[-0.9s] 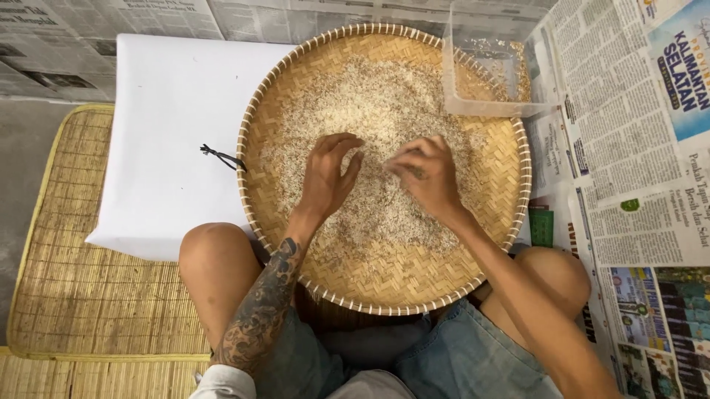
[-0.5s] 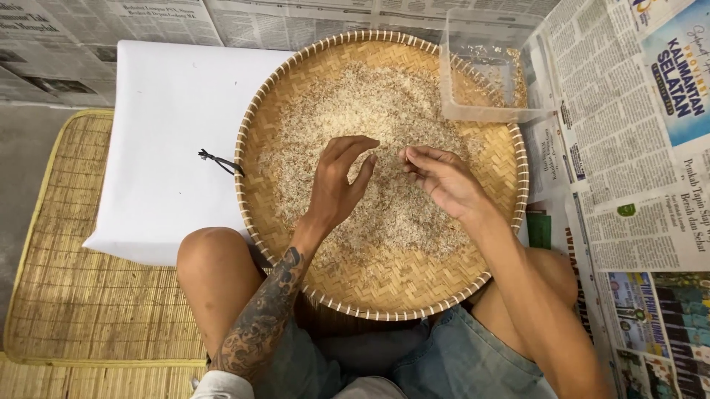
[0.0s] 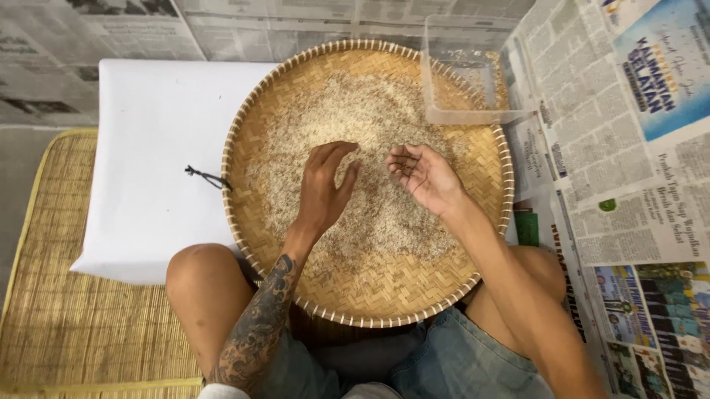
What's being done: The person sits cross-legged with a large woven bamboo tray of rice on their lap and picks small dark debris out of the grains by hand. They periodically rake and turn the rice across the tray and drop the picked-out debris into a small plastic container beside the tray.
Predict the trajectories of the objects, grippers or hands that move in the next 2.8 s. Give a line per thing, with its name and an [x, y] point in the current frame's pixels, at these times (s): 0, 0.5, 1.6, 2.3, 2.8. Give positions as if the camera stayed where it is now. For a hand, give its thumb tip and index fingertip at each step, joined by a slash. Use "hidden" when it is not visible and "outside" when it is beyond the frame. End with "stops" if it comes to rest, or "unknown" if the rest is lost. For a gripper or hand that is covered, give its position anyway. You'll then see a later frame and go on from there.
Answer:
small dark debris bit: [397, 162] [477, 72] hidden hidden hidden
small dark debris bit: hidden hidden hidden [400, 157] [479, 50]
left hand: [354, 163]/[357, 148] [352, 167]/[346, 143] [374, 162]/[377, 153] [390, 158]/[394, 155] [371, 155]/[369, 150]
right hand: [413, 145]/[396, 149] [498, 55]/[473, 67] [445, 151]/[442, 145] [403, 163]/[400, 158] [481, 51]/[478, 39]

